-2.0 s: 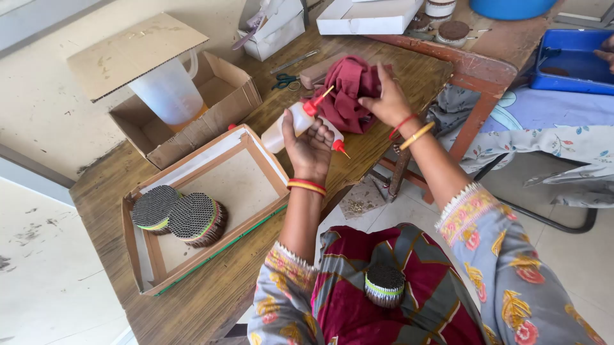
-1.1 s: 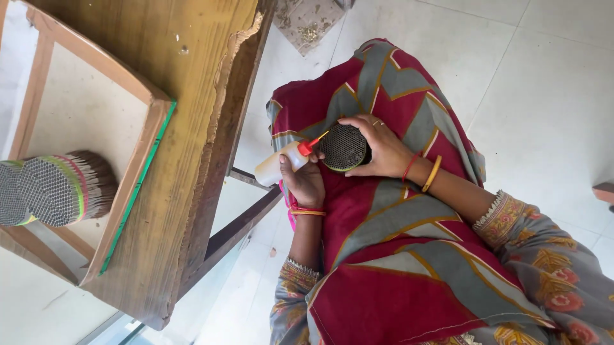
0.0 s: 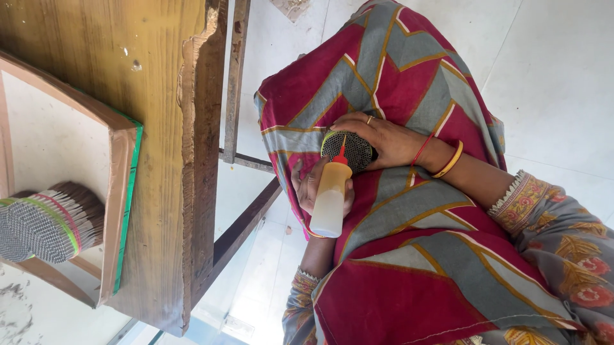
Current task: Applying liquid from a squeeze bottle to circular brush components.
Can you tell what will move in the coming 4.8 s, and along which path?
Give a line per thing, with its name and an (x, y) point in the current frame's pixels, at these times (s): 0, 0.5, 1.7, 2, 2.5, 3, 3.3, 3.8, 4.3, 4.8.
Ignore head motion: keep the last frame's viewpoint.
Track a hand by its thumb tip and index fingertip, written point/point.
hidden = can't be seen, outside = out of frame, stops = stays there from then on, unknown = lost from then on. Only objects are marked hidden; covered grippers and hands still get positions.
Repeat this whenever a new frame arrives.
translucent squeeze bottle with red nozzle: (332, 196) (340, 193) (341, 197) (340, 196) (342, 196) (342, 198) (344, 195) (338, 204) (342, 197) (342, 197)

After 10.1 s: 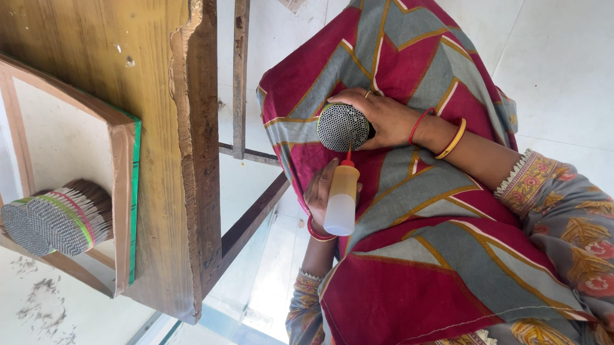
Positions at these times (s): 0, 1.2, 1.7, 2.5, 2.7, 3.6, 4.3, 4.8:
left hand: (362, 180)/(334, 159) (361, 181)/(334, 160) (360, 182)/(335, 161) (363, 182)/(337, 160) (369, 174)/(343, 152) (372, 175)/(344, 151) (366, 171)/(337, 150) (366, 171)/(337, 151)

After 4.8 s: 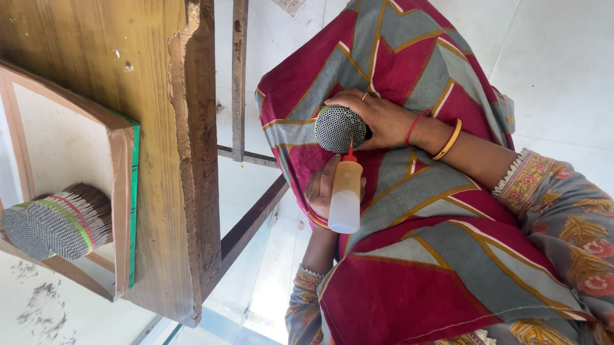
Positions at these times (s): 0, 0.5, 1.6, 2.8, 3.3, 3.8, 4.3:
translucent squeeze bottle with red nozzle: (346, 194) (345, 191) (347, 191) (352, 180) (348, 185) (348, 181) (348, 180)
left hand: (364, 173)/(335, 154) (363, 174)/(335, 153) (369, 172)/(342, 150) (372, 162)/(342, 140) (365, 163)/(336, 144) stops

